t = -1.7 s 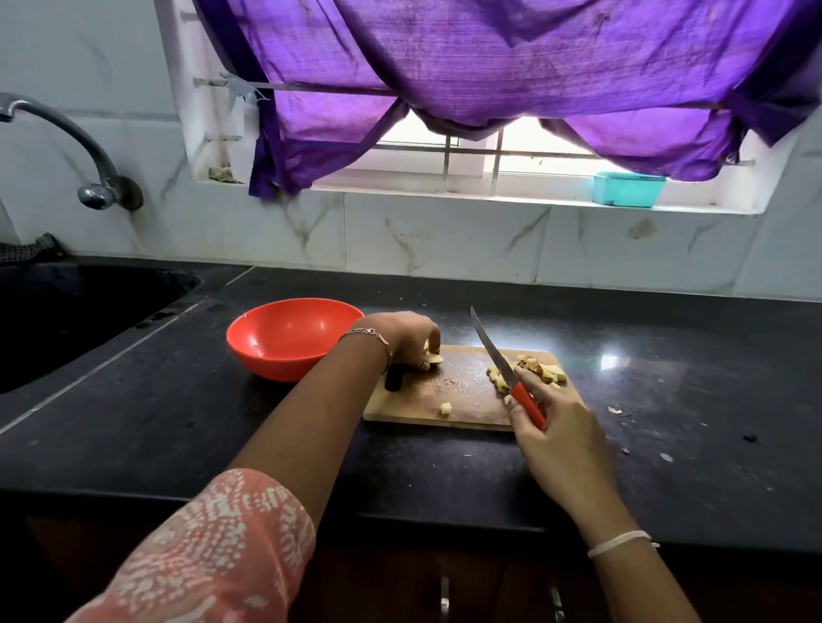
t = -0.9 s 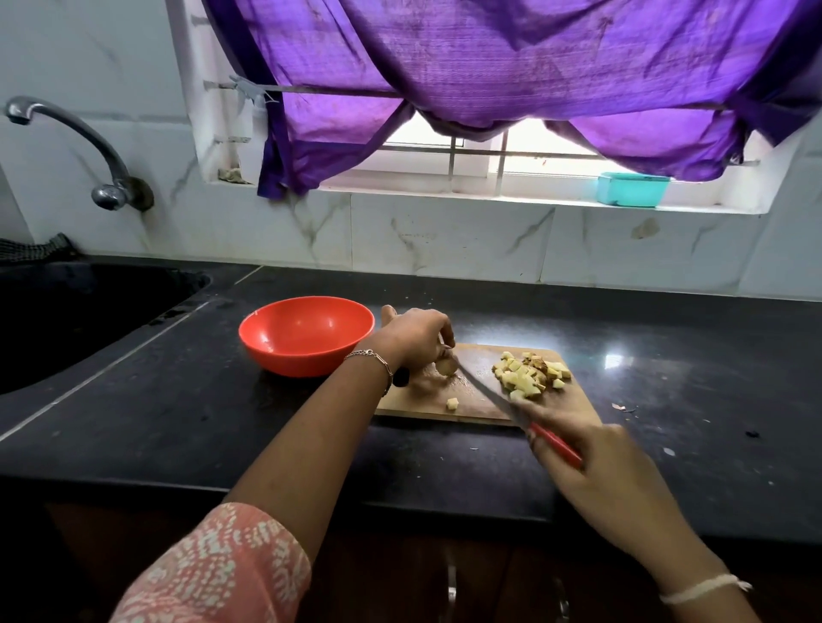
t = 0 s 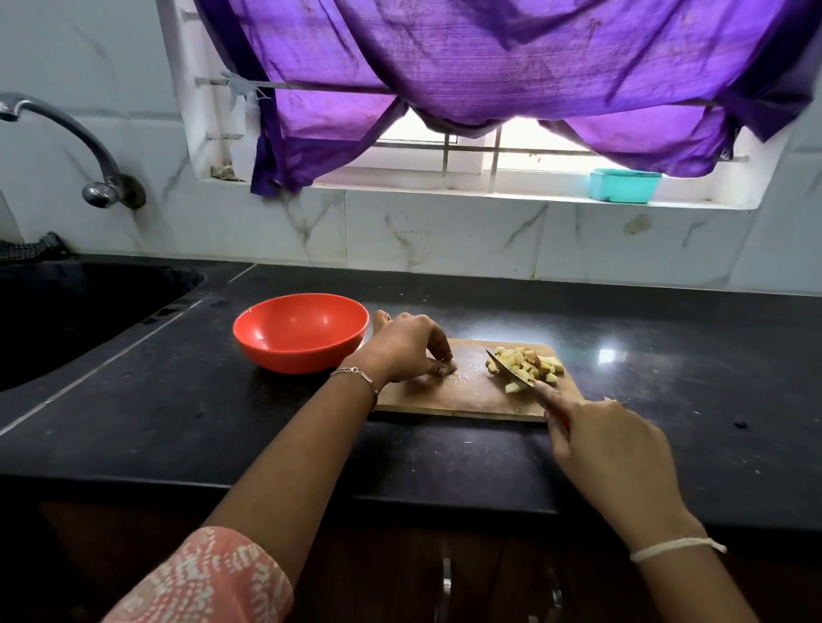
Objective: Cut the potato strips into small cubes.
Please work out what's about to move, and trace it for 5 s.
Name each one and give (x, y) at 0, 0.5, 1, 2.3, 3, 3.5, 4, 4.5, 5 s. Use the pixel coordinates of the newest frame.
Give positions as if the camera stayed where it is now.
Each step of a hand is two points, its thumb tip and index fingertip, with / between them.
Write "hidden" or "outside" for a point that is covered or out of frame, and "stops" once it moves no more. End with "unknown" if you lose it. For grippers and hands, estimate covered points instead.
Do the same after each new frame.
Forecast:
red-handled knife: (533, 389) (509, 389) (504, 388) (487, 391) (471, 383) (522, 376) (520, 380) (516, 382) (496, 395)
small potato piece: (443, 367) (468, 378) (470, 382) (465, 380) (467, 375) (470, 376) stops
left hand: (456, 362)/(450, 352) (482, 372)/(464, 365) (472, 377)/(473, 365) (473, 371)/(458, 361) (469, 366)/(458, 362) (472, 365)/(458, 355) (456, 366)/(475, 349) (481, 365)/(459, 361) (472, 362)/(461, 361)
right hand: (544, 398)/(526, 361) (517, 412)/(503, 365) (516, 410)/(504, 364) (505, 414)/(487, 359) (496, 398)/(470, 348) (532, 392)/(529, 336) (523, 397)/(528, 349) (525, 404)/(518, 353) (513, 428)/(500, 369)

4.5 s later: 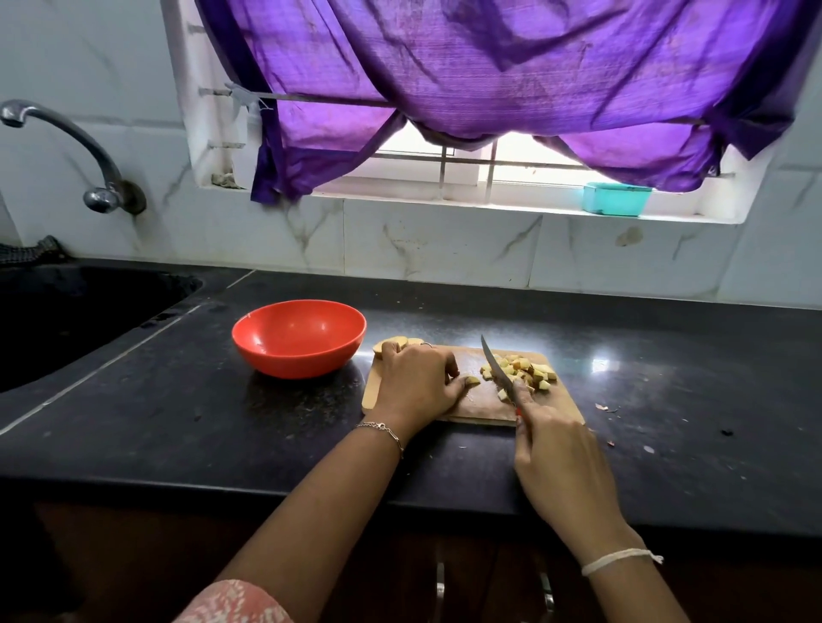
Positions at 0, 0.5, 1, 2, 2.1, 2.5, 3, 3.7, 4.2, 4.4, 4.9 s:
red-handled knife: (509, 388) (490, 400) (483, 386) (476, 393) (474, 393) (463, 381) (468, 391) (479, 401) (493, 391) (497, 392) (483, 396)
short potato strip: hidden hidden hidden hidden hidden hidden hidden hidden (419, 365) (430, 371) (462, 383)
left hand: (475, 371)/(454, 368) (467, 368)/(456, 367) (468, 370)/(456, 369) (465, 374)/(455, 374) (464, 374)/(456, 374) (460, 375)/(457, 377) (458, 377)/(453, 381) (421, 353)/(427, 352) (421, 359)/(411, 362) (429, 362)/(423, 361) (466, 377)/(459, 371)
right hand: (518, 409)/(511, 359) (506, 433)/(493, 375) (499, 415)/(488, 358) (496, 422)/(483, 363) (493, 424)/(480, 365) (484, 404)/(467, 363) (483, 421)/(471, 365) (489, 410)/(479, 362) (513, 407)/(491, 365) (512, 407)/(497, 364) (497, 417)/(488, 365)

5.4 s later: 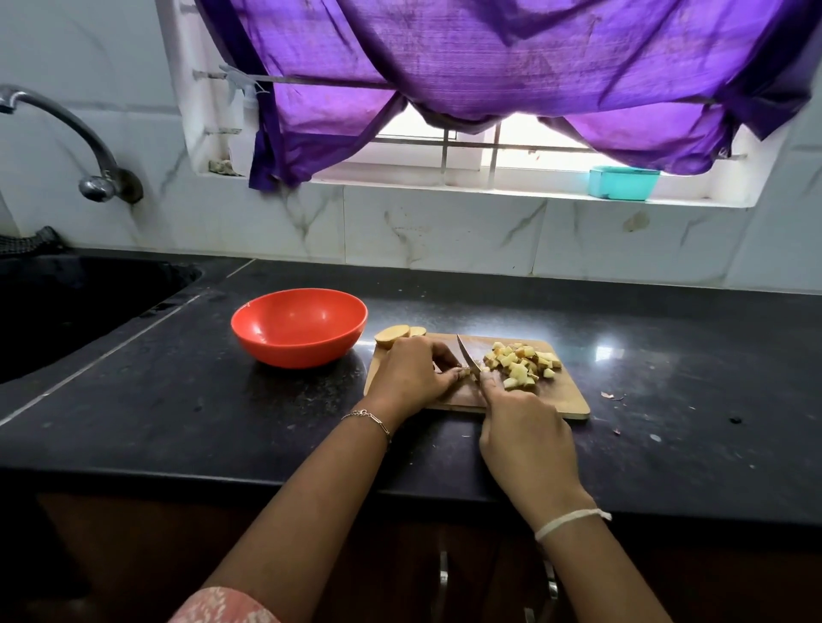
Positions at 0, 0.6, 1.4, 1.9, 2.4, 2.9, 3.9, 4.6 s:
red-handled knife: (478, 374) (466, 370) (467, 376) (475, 379) (456, 370) (457, 385) (521, 368) (499, 361)
left hand: (465, 367)/(458, 364) (461, 367)/(458, 368) (457, 367)/(456, 365) (454, 366)/(453, 366) (452, 370)/(451, 376) (429, 346)/(430, 347) (423, 344)/(423, 328) (407, 348)/(413, 311)
right hand: (495, 397)/(483, 347) (486, 391)/(470, 345) (489, 398)/(470, 350) (495, 405)/(483, 349) (476, 393)/(462, 344) (478, 408)/(463, 356) (522, 385)/(519, 347) (500, 376)/(502, 340)

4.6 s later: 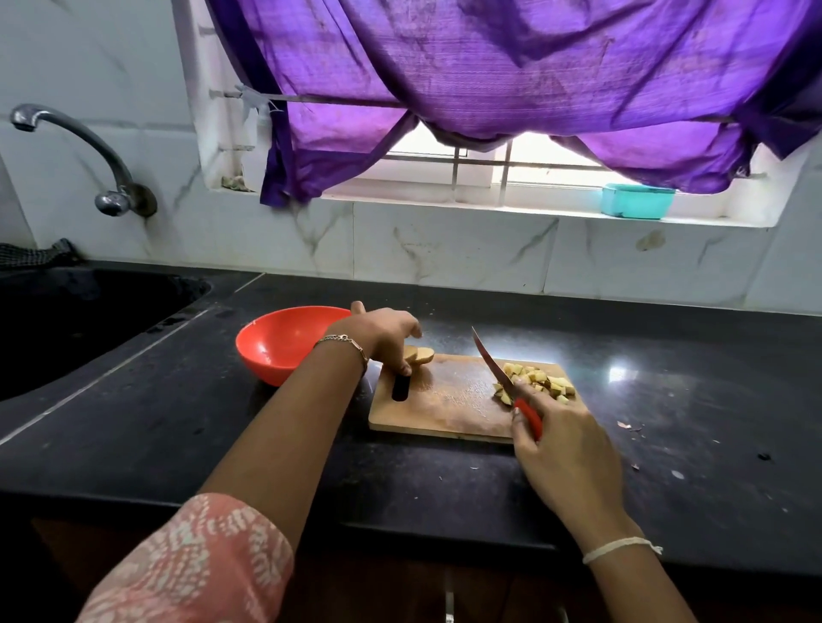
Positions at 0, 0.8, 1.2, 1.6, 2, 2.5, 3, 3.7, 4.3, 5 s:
red-handled knife: (510, 388) (530, 393) (520, 396) (500, 404) (493, 407) (492, 404) (485, 403) (489, 410) (474, 396) (484, 407)
large oval potato slice: (406, 353) (472, 399) (473, 405) (468, 389) stops
left hand: (414, 370)/(421, 331) (459, 415)/(497, 386) (488, 416)/(470, 377) (484, 396)/(462, 366) (482, 398)/(461, 369) (479, 398)/(460, 370) stops
right hand: (511, 404)/(513, 366) (534, 415)/(537, 370) (525, 416)/(521, 369) (517, 429)/(503, 377) (511, 432)/(500, 378) (506, 431)/(495, 375) (502, 423)/(486, 371) (506, 440)/(497, 379) (493, 421)/(478, 386) (499, 427)/(478, 371)

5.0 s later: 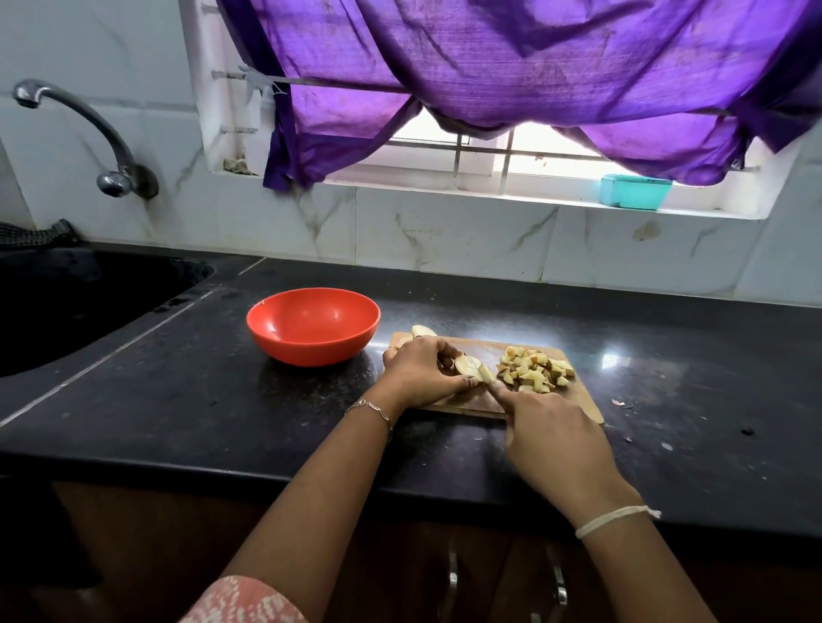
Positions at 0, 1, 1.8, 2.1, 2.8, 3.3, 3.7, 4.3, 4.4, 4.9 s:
red-handled knife: (488, 382) (512, 392) (479, 378) (469, 370) (471, 370) (482, 378) (487, 385) (497, 387) (494, 385) (483, 380)
right hand: (502, 400)/(482, 348) (532, 404)/(502, 361) (495, 407)/(482, 355) (483, 393)/(470, 358) (492, 386)/(473, 370) (504, 396)/(479, 365) (513, 406)/(484, 369) (523, 414)/(502, 359) (519, 412)/(497, 359) (499, 399)/(486, 350)

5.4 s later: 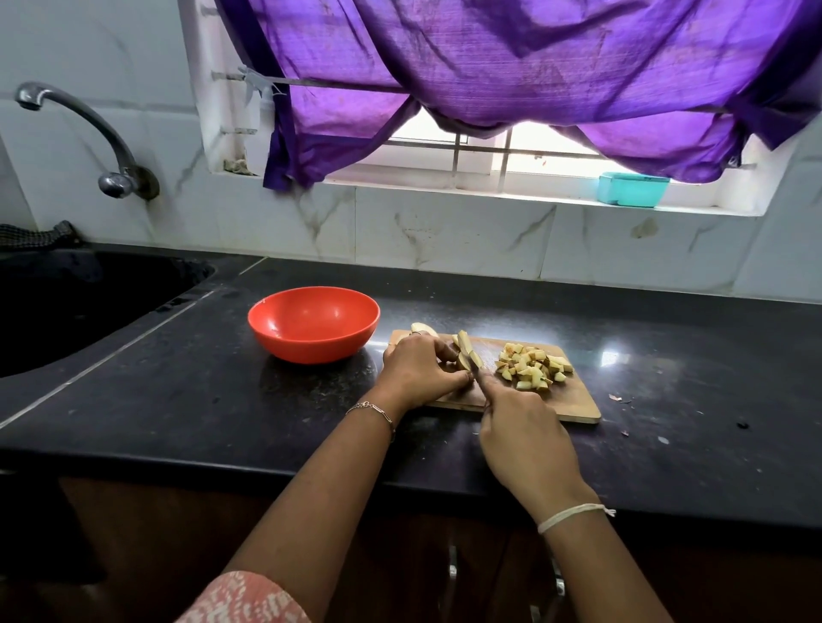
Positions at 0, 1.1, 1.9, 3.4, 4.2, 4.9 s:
left hand: (470, 371)/(460, 358) (469, 365)/(461, 357) (470, 369)/(462, 359) (466, 360)/(476, 339) (471, 368)/(479, 360) (473, 372)/(484, 363)
right hand: (492, 393)/(480, 346) (491, 398)/(485, 341) (490, 392)/(476, 346) (494, 382)/(478, 374) (504, 386)/(484, 381) (509, 406)/(483, 349)

